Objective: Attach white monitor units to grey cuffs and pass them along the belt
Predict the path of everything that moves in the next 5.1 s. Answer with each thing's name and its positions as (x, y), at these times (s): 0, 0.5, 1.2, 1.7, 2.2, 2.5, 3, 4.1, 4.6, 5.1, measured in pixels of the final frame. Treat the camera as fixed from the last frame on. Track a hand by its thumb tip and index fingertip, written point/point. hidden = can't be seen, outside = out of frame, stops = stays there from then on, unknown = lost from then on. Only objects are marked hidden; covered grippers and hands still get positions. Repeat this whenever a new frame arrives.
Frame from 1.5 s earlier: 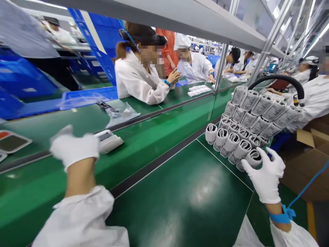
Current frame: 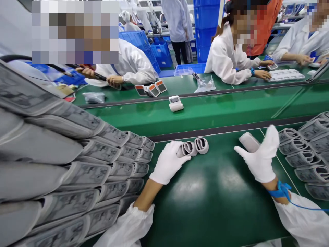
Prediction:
grey rolled cuff: (180, 150) (185, 157) (163, 156) stops
grey rolled cuff: (189, 148) (197, 151) (195, 149) stops
grey rolled cuff: (202, 145) (208, 149) (206, 150) (207, 154) (214, 157) (218, 159) stops
grey rolled cuff: (249, 142) (249, 142) (249, 142) (249, 142) (249, 142) (252, 139) (244, 140) (241, 140) stops
grey rolled cuff: (242, 142) (244, 145) (244, 145) (244, 145) (248, 143) (266, 146) (256, 135) (262, 139) stops
white monitor unit: hidden hidden hidden hidden (318, 96) (318, 96) (318, 96) hidden hidden (219, 91)
left hand: (188, 156)/(185, 145) (198, 159)/(192, 153) (186, 152)/(187, 139) (194, 156)/(186, 148) (229, 159)/(232, 137) (258, 151)/(259, 136) (243, 148)/(244, 130) unknown
right hand: (237, 143)/(268, 125) (198, 161)/(200, 148) (204, 153)/(197, 146) (209, 144)/(209, 133) (242, 149)/(245, 133) (270, 138)/(261, 134) (262, 141)/(260, 127) unknown

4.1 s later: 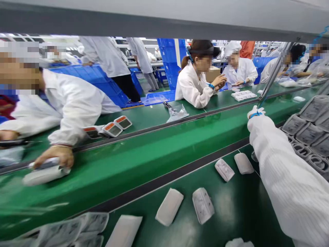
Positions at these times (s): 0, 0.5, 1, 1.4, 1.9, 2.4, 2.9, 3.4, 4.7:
grey rolled cuff: (225, 169) (225, 169) (225, 169) (225, 169) (223, 176) (230, 179) (227, 190) (227, 191) (228, 207)
white monitor unit: hidden hidden (189, 129) (179, 191) (206, 181) (210, 183) (214, 194) hidden (223, 186)

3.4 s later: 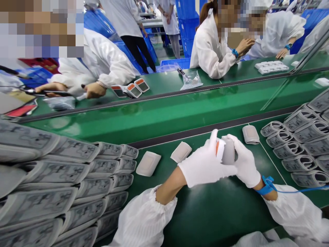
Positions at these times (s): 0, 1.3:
grey rolled cuff: (228, 152) (227, 162)
right hand: (218, 159)/(224, 137) (229, 153)/(225, 140)

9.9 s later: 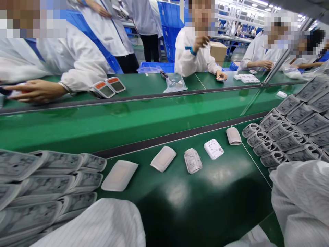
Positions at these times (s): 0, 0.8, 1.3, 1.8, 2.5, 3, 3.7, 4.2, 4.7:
grey rolled cuff: (193, 161) (193, 161) (191, 158) (196, 159) (193, 153) (214, 145) (216, 144) (215, 146) (208, 150)
white monitor unit: (213, 149) (213, 149) (213, 149) (213, 149) (213, 149) (213, 149) (207, 149) (204, 162) (204, 161)

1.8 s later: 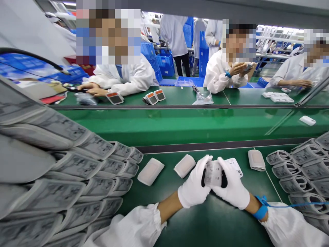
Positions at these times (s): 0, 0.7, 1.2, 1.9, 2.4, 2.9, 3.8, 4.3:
grey rolled cuff: (213, 174) (211, 167) (234, 165) (236, 163) (235, 166) (227, 167) (221, 123) (222, 125)
white monitor unit: (234, 167) (234, 167) (234, 167) (228, 168) (223, 181) (224, 180) (214, 116) (210, 109)
left hand: (209, 182)/(209, 159) (211, 175)/(208, 156) (230, 174)/(227, 150) (209, 188)/(229, 174) (209, 190)/(211, 173) (220, 191)/(217, 174) (198, 114)/(200, 97) (218, 124)/(212, 99)
right hand: (214, 182)/(219, 159) (226, 176)/(232, 152) (239, 168)/(238, 156) (246, 170)/(237, 150) (243, 170)/(232, 153) (224, 174)/(232, 158) (210, 134)/(229, 106) (214, 135)/(223, 108)

